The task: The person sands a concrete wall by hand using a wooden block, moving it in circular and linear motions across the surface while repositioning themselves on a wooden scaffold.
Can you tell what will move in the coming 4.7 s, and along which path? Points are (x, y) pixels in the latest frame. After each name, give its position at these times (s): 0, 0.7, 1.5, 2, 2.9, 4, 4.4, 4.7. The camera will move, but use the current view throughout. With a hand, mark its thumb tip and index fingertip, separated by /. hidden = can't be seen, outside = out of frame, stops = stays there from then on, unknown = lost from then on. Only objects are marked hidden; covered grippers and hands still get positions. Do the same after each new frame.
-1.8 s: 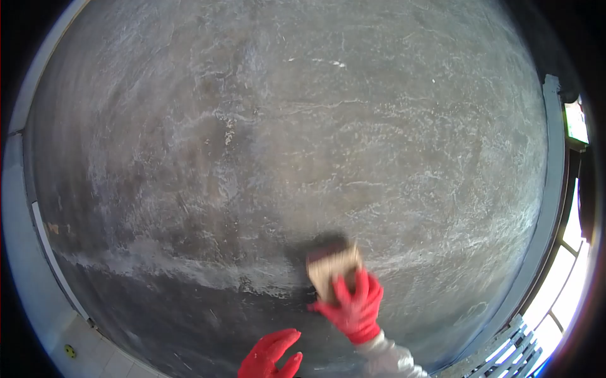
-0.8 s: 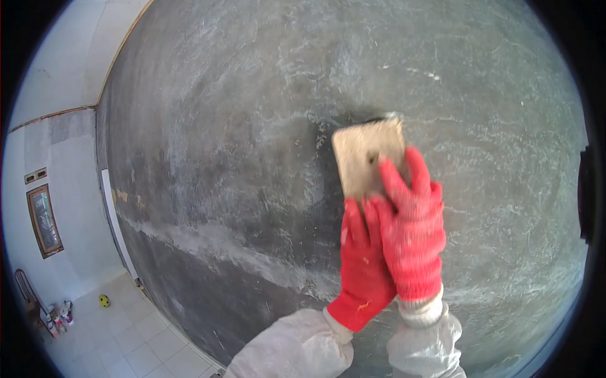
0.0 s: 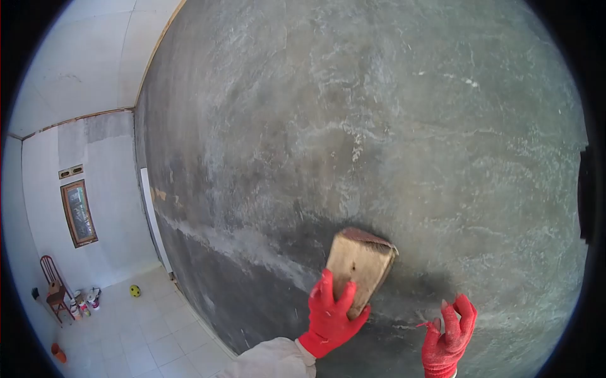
wooden sanding block: (357, 272) (338, 226) (262, 168) (271, 226) (242, 194) (214, 215) (219, 252) (217, 189)
left hand: (365, 300)/(351, 270) (347, 266)/(331, 229) (282, 191)/(256, 158) (287, 256)/(263, 226) (257, 212)/(233, 186) (222, 218)/(203, 201) (228, 257)/(210, 241) (224, 196)/(206, 175)
right hand: (440, 323)/(446, 301) (470, 274)/(471, 253) (478, 274)/(479, 252) (471, 275)/(468, 255) (441, 264)/(449, 252) (431, 268)/(444, 251) (438, 267)/(448, 252) (454, 272)/(457, 255)

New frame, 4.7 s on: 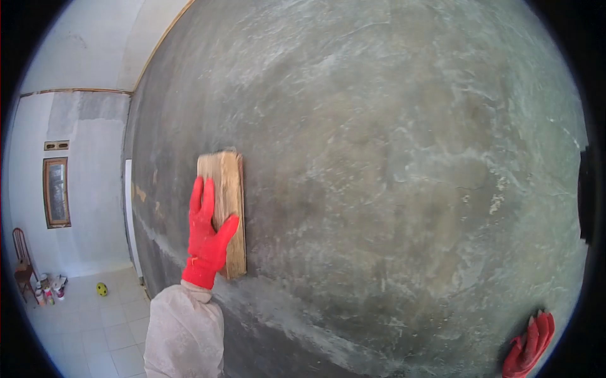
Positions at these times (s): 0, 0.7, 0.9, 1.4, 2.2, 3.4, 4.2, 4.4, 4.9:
wooden sanding block: (222, 214) (321, 215) (358, 347) (505, 335) hidden hidden hidden hidden hidden
left hand: (232, 225)/(208, 187) (332, 222)/(304, 161) (373, 359)/(355, 331) (509, 366)/(524, 330) (491, 341)/(501, 312) (499, 345)/(516, 331) (492, 345)/(506, 326) (493, 344)/(505, 325) (489, 342)/(501, 323)
right hand: (527, 332)/(534, 317) (515, 347)/(525, 330) outside outside/(508, 366) unknown

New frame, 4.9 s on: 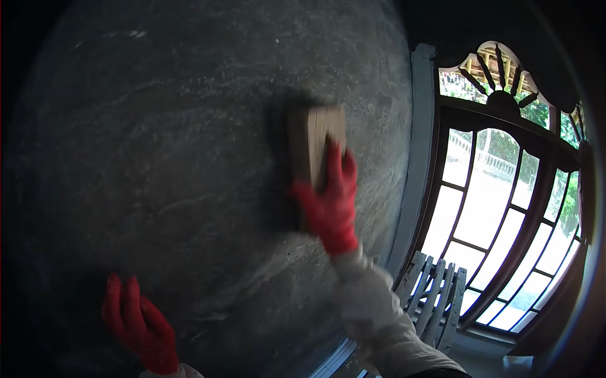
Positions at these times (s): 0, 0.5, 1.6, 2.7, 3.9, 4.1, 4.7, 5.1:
wooden sanding block: (318, 165) (298, 166) (222, 257) (333, 173) (374, 176) (367, 230) (381, 200) (384, 201)
left hand: (132, 299)/(125, 275) (131, 299)/(126, 276) (139, 300)/(131, 279) (138, 297)/(130, 275) (145, 305)/(133, 287) (156, 303)/(142, 285) (186, 285)/(169, 272) (198, 281)/(178, 269)
right hand: (291, 185)/(335, 139) (269, 194)/(314, 137) (219, 297)/(219, 247) (311, 180)/(348, 145) (357, 185)/(381, 160) (350, 242)/(374, 221) (370, 209)/(389, 189) (374, 207)/(391, 189)

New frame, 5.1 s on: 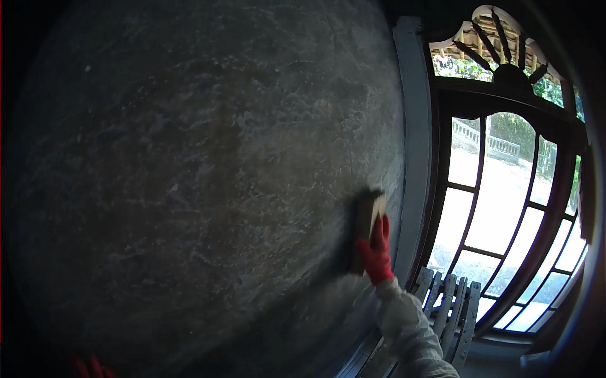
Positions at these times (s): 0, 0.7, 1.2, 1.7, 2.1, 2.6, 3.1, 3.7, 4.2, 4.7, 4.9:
wooden sanding block: (369, 232) hidden hidden hidden (383, 201) (360, 276) (331, 317) (289, 356) (243, 338) (172, 323) outside

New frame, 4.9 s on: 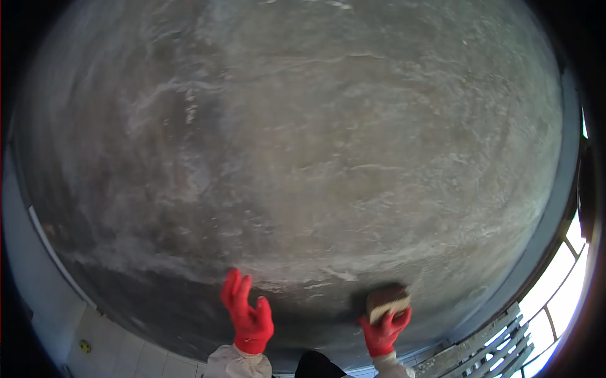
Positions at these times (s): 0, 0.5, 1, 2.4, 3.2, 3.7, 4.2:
wooden sanding block: (387, 307) (371, 262) (329, 243) (292, 302) (227, 281) (222, 301) (203, 298)
left hand: (261, 297)/(246, 275) (267, 328)/(252, 309) (337, 305)/(308, 286) (308, 311)/(283, 303) (253, 294)/(212, 284) (245, 306)/(206, 297) (228, 299)/(187, 292)
right hand: (364, 313)/(398, 302) (343, 284)/(373, 266) (308, 278)/(331, 241) (361, 320)/(364, 302) (345, 327)/(344, 311) (334, 320)/(334, 303) (321, 288)/(338, 268)

